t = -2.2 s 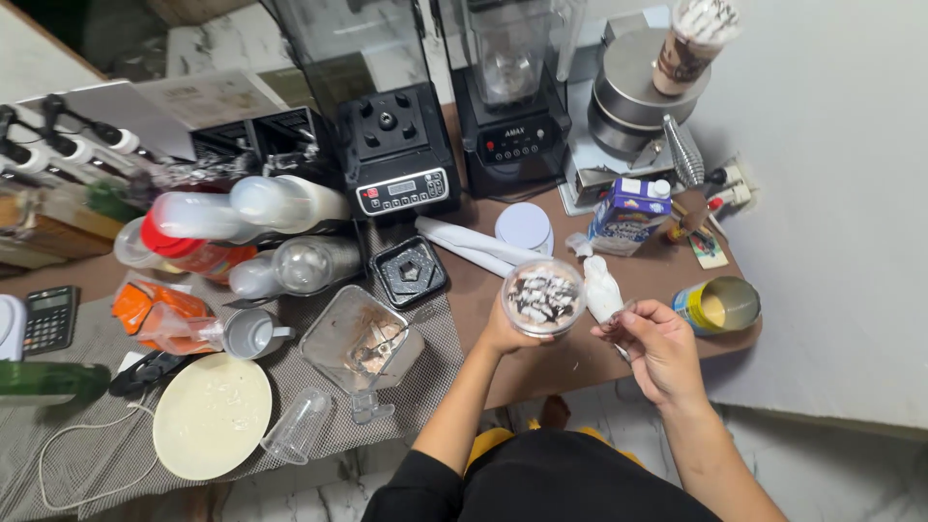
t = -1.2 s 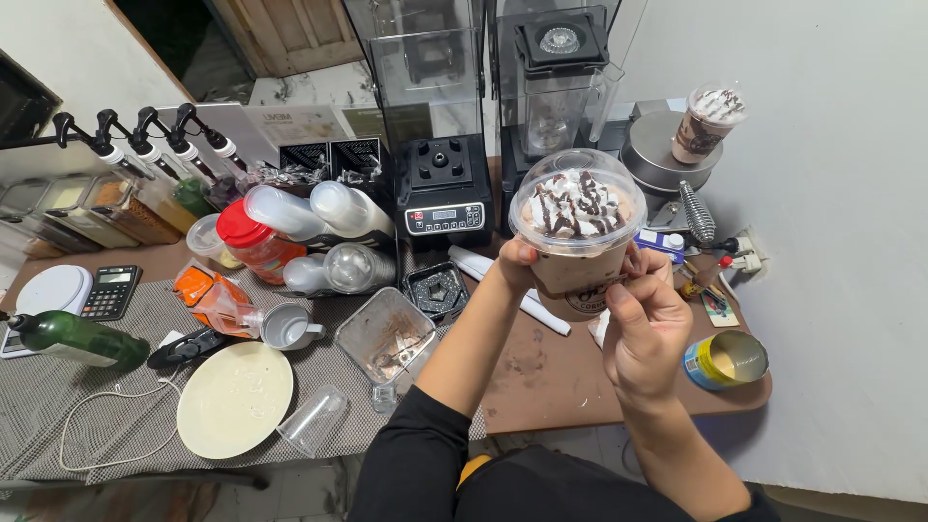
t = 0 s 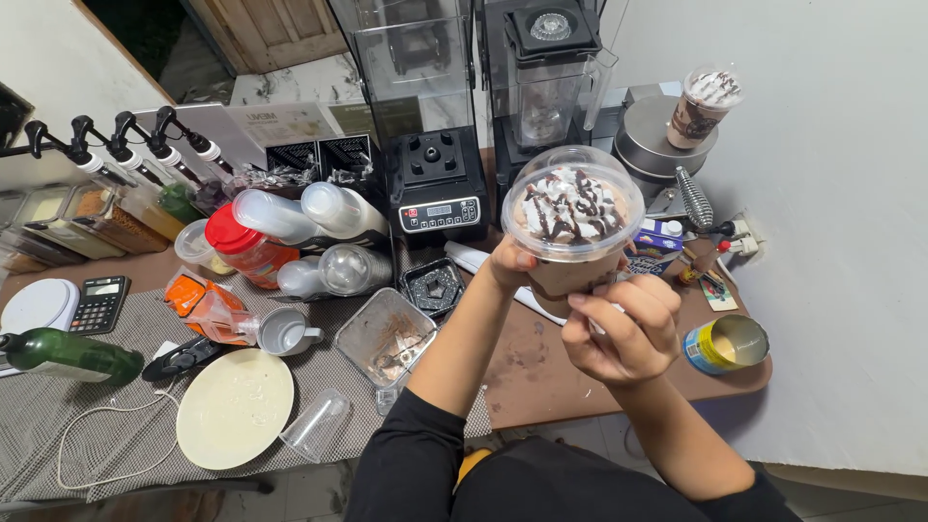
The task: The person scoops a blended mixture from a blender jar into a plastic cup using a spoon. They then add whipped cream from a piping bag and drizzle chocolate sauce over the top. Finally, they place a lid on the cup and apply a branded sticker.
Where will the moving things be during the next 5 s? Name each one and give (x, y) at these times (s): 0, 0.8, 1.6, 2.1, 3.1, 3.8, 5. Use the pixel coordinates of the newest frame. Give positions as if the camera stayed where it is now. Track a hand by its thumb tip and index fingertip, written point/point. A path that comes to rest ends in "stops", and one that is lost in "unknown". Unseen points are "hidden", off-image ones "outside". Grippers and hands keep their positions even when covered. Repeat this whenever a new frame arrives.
lidded frappe cup with heavy chocolate drizzle: (573, 225) (547, 215) (587, 219) (707, 145) (672, 90) (688, 61) (662, 96)
lidded frappe cup with light chocolate drizzle: (703, 106) (703, 106) (703, 106) (703, 106) (740, 74) (781, 36) (778, 71)
left hand: (527, 260)/(577, 209) (514, 258)/(556, 193) (564, 259)/(589, 188) (699, 153)/(694, 92) (699, 101)/(675, 68) (714, 67)/(691, 34) (693, 108)/(659, 63)
right hand: (574, 302)/(578, 296) (552, 281)/(566, 277) (543, 292)/(642, 235) (674, 181)/(722, 129) (707, 96)/(751, 60) (769, 53)/(773, 23) (752, 93)/(769, 61)

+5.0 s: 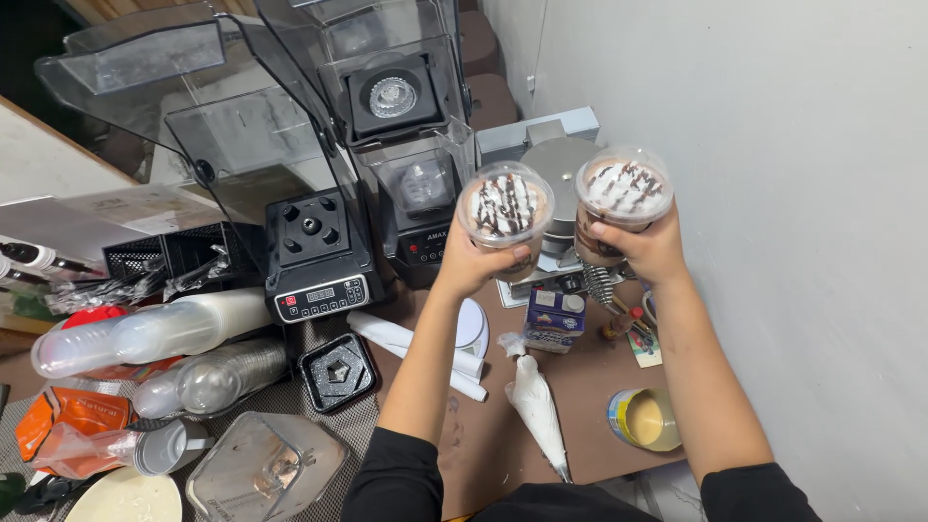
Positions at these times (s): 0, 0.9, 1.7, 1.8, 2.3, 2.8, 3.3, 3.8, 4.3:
lidded frappe cup with heavy chocolate drizzle: (505, 216) (552, 165) (555, 160) (555, 159) (557, 183) (557, 183) hidden hidden hidden
lidded frappe cup with light chocolate drizzle: (621, 200) (634, 138) (623, 141) (623, 142) (618, 153) hidden hidden hidden hidden
clear blender jar with chocolate residue: (267, 467) (267, 467) (267, 467) (267, 467) (267, 467) (267, 467) (267, 467) (299, 481) (281, 489)
long metal bar spoon: (302, 461) (302, 461) (302, 461) (302, 461) (302, 461) (302, 461) (302, 461) (303, 495) (351, 495)
left hand: (523, 253)/(492, 182) (570, 191)/(539, 135) (569, 189)/(546, 135) (570, 189)/(544, 134) (535, 255)/(482, 192) (400, 460)/(364, 427) outside outside outside
right hand: (594, 225)/(618, 176) (606, 162)/(640, 117) (597, 167)/(622, 132) (597, 170)/(623, 133) (636, 206)/(690, 165) (487, 403)/(506, 374) (315, 493)/(312, 451) (277, 509)/(278, 509) outside/(348, 516)

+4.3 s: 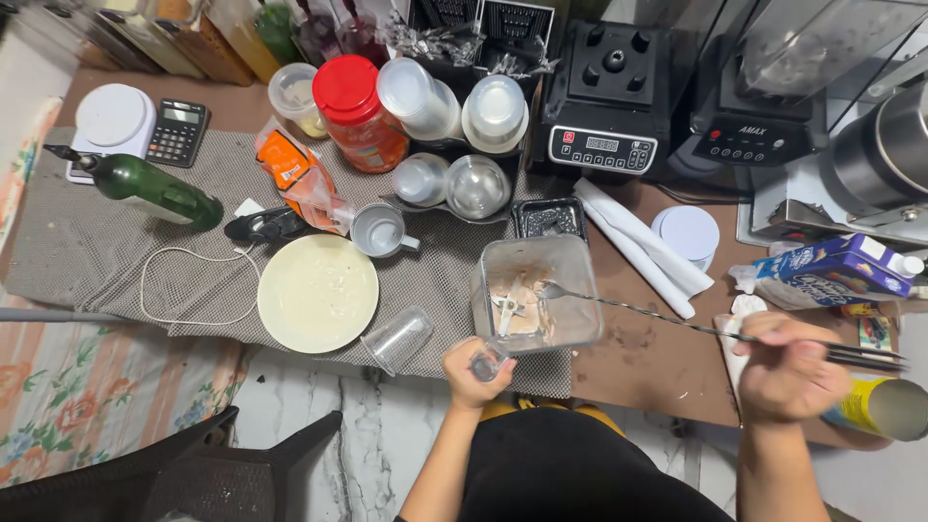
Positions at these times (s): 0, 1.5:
clear blender jar with chocolate residue: (536, 296) (913, 355)
left hand: (515, 361)/(489, 364) outside

